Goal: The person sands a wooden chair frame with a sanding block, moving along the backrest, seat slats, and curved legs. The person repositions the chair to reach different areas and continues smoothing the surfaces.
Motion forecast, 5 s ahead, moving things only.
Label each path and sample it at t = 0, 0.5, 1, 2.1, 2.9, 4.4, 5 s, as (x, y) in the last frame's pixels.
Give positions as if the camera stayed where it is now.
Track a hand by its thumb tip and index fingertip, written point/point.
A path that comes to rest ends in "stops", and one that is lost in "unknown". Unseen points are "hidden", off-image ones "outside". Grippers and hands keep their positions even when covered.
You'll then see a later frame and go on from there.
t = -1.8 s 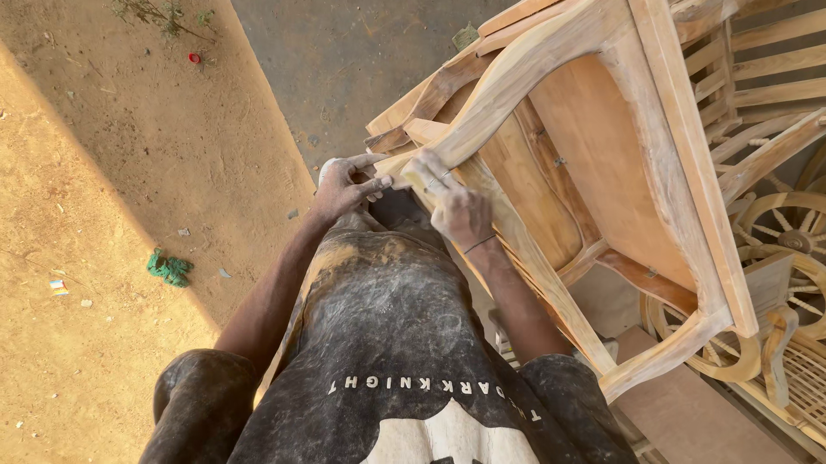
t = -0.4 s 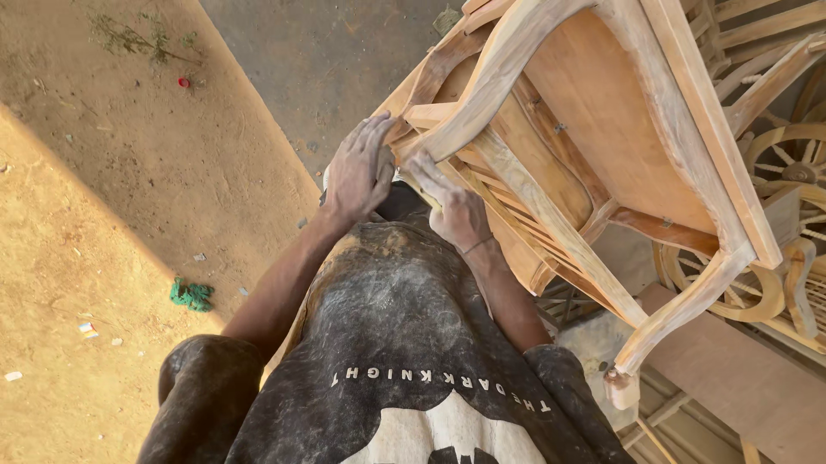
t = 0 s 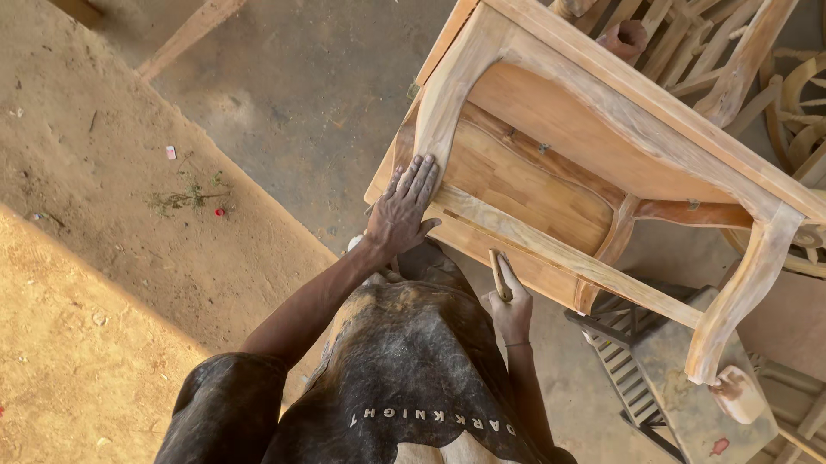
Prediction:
sanding block wrapped in sandpaper: (498, 276) (483, 271) (535, 236) (464, 97) (504, 123) (463, 96) (450, 90)
left hand: (442, 222)/(431, 164) (468, 128)/(462, 66) (426, 233)/(434, 200) (480, 32)/(479, 39) (502, 73)/(477, 87) (508, 73)/(484, 79) (510, 74)/(486, 78)
right hand: (496, 289)/(498, 251) (480, 282)/(486, 252) (525, 253)/(537, 224) (430, 127)/(454, 108) (463, 120)/(470, 115) (457, 101)/(476, 81) (445, 98)/(458, 74)

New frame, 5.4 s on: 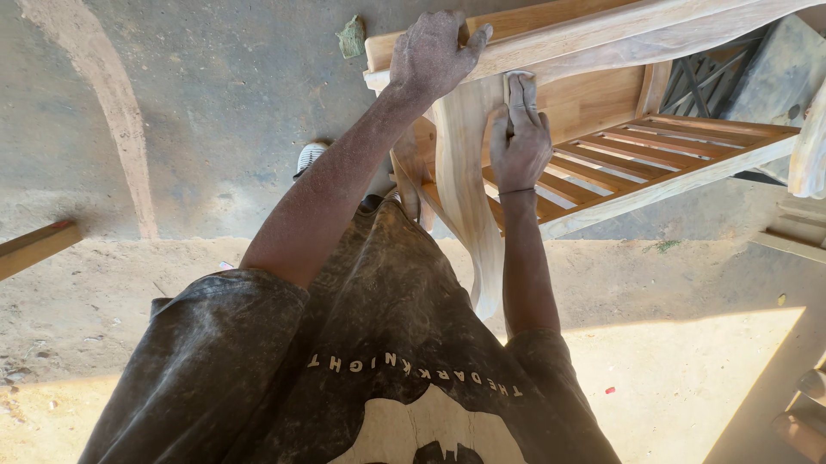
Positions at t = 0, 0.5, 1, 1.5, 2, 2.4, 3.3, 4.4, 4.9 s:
sanding block wrapped in sandpaper: (514, 93) (497, 99) (440, 120) (484, 102) (523, 92) (491, 104) (551, 86) (553, 79) (482, 93)
left hand: (487, 34)/(460, 47) (482, 37)/(455, 54) (481, 37)/(452, 53) (483, 37)/(453, 52) (482, 37)/(452, 54) (482, 39)/(449, 54) (483, 36)/(452, 53) (455, 31)/(428, 46) (454, 23)/(428, 42)
right hand: (474, 121)/(476, 87) (476, 120)/(478, 85) (465, 125)/(463, 90) (472, 120)/(474, 85) (490, 115)/(493, 82) (472, 124)/(472, 91) (502, 109)/(505, 84) (547, 94)/(548, 63) (520, 86)/(524, 54)

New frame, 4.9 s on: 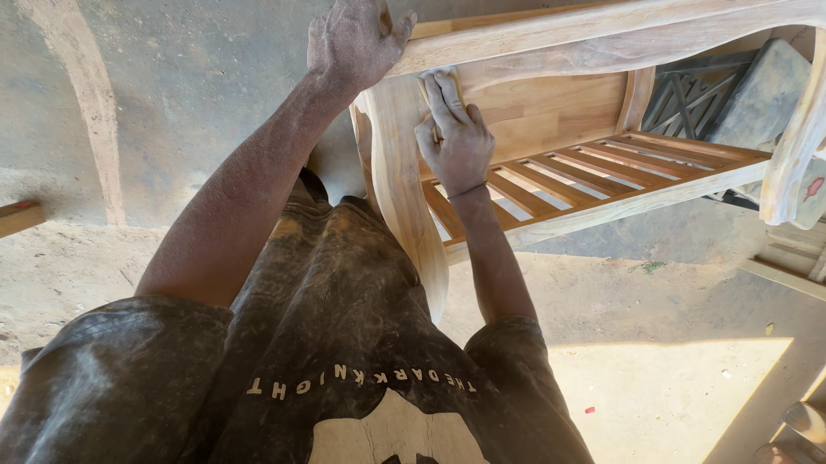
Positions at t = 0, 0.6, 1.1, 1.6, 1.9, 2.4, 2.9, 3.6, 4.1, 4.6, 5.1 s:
sanding block wrapped in sandpaper: (439, 98) (549, 74) (418, 97) (460, 102) (383, 153) (490, 294) (485, 315) (492, 332) (385, 376) (378, 352) (381, 269)
left hand: (410, 23)/(384, 41) (431, 18)/(399, 41) (441, 10)/(407, 34) (453, 18)/(418, 37) (450, 13)/(425, 26) (411, 187)/(414, 112) (427, 188)/(434, 102) (454, 275)/(485, 232) (348, 319)/(404, 270) (327, 267)/(353, 260) (347, 88)/(394, 12)
right hand: (479, 93)/(482, 59) (528, 89)/(534, 51) (458, 101)/(451, 63) (426, 122)/(429, 76) (393, 185)/(379, 130) (482, 302)/(514, 272) (475, 323)/(510, 301) (492, 339)/(516, 317) (373, 373)/(412, 373) (363, 354)/(403, 357) (369, 295)/(395, 291)

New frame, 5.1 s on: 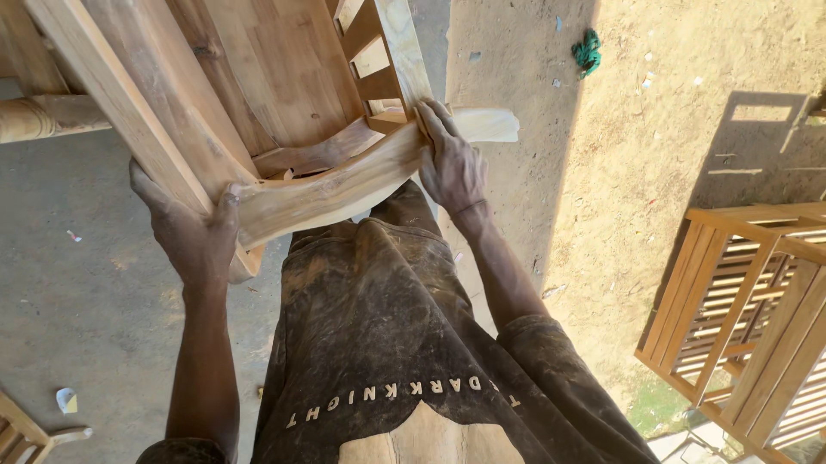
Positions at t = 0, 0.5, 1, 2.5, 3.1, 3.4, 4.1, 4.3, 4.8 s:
sanding block wrapped in sandpaper: (427, 126) (494, 140) (488, 134) (499, 184) (498, 121) (500, 127) (396, 177) (496, 119) (390, 169)
left hand: (237, 191)/(142, 158) (231, 200)/(143, 165) (226, 206)/(139, 172) (225, 206)/(138, 169) (248, 191)/(164, 151) (248, 189)/(162, 138) (259, 184)/(165, 136) (261, 184)/(169, 134) (266, 177)/(169, 126)
right hand: (454, 141)/(455, 106) (490, 145)/(499, 111) (492, 142)/(494, 110) (482, 204)/(505, 170) (506, 145)/(494, 97) (502, 161)/(489, 97) (448, 195)/(410, 141) (475, 191)/(448, 125) (425, 187)/(391, 145)

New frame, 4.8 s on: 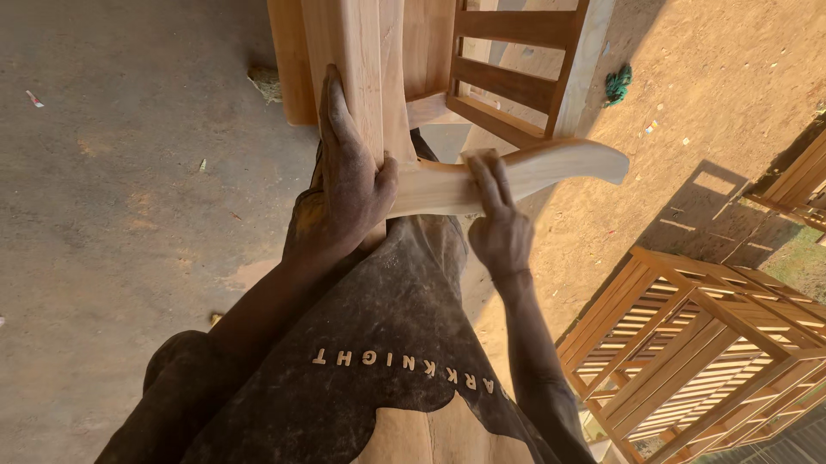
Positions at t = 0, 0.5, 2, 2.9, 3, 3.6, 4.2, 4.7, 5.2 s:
sanding block wrapped in sandpaper: (483, 174) (464, 174) (439, 177) (457, 173) (454, 169) (485, 170) (432, 168) (406, 135) (436, 173)
left hand: (382, 154)/(328, 83) (391, 153)/(338, 82) (396, 153)/(347, 80) (386, 144)/(335, 77) (381, 148)/(331, 79) (387, 159)/(335, 85) (384, 155)/(333, 83) (385, 125)/(327, 79) (366, 131)/(314, 86)
right hand: (508, 201)/(494, 154) (494, 208)/(479, 151) (426, 219)/(443, 164) (460, 216)/(462, 148) (450, 217)/(455, 151) (477, 218)/(466, 159) (436, 213)/(443, 158) (425, 212)/(412, 153) (482, 219)/(465, 164)

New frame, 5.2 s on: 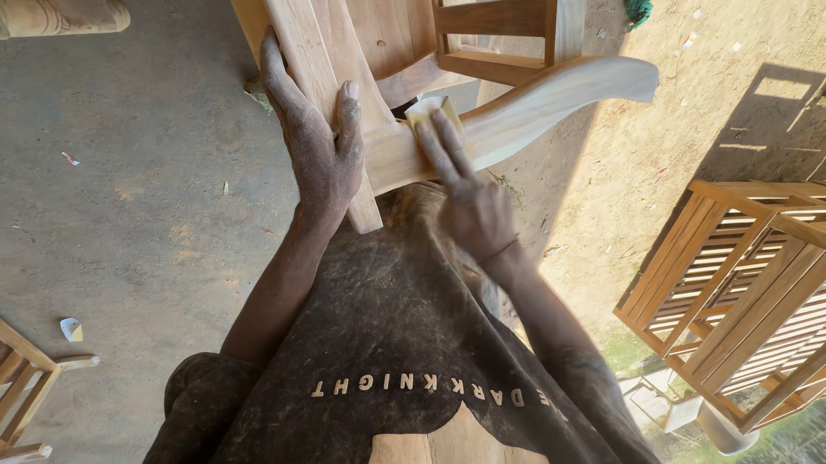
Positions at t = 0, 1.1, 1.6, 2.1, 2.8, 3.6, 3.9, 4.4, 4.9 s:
sanding block wrapped in sandpaper: (435, 126) (612, 74) (476, 141) (622, 78) (608, 193) (549, 207) (565, 179) (630, 80) outside
left hand: (345, 93)/(273, 52) (330, 113)/(258, 63) (328, 109)/(255, 63) (319, 111)/(249, 52) (442, 139)/(406, 85) (564, 133)/(565, 62) (545, 126)/(558, 67) (468, 113)/(410, 90) (594, 66)/(575, 36)
right hand: (497, 167)/(464, 108) (633, 135)/(640, 60) (522, 155)/(502, 107) (606, 106)/(598, 67) (605, 206)/(594, 202) (553, 218)/(542, 196) (569, 190)/(556, 171) (624, 101)/(625, 70) outside

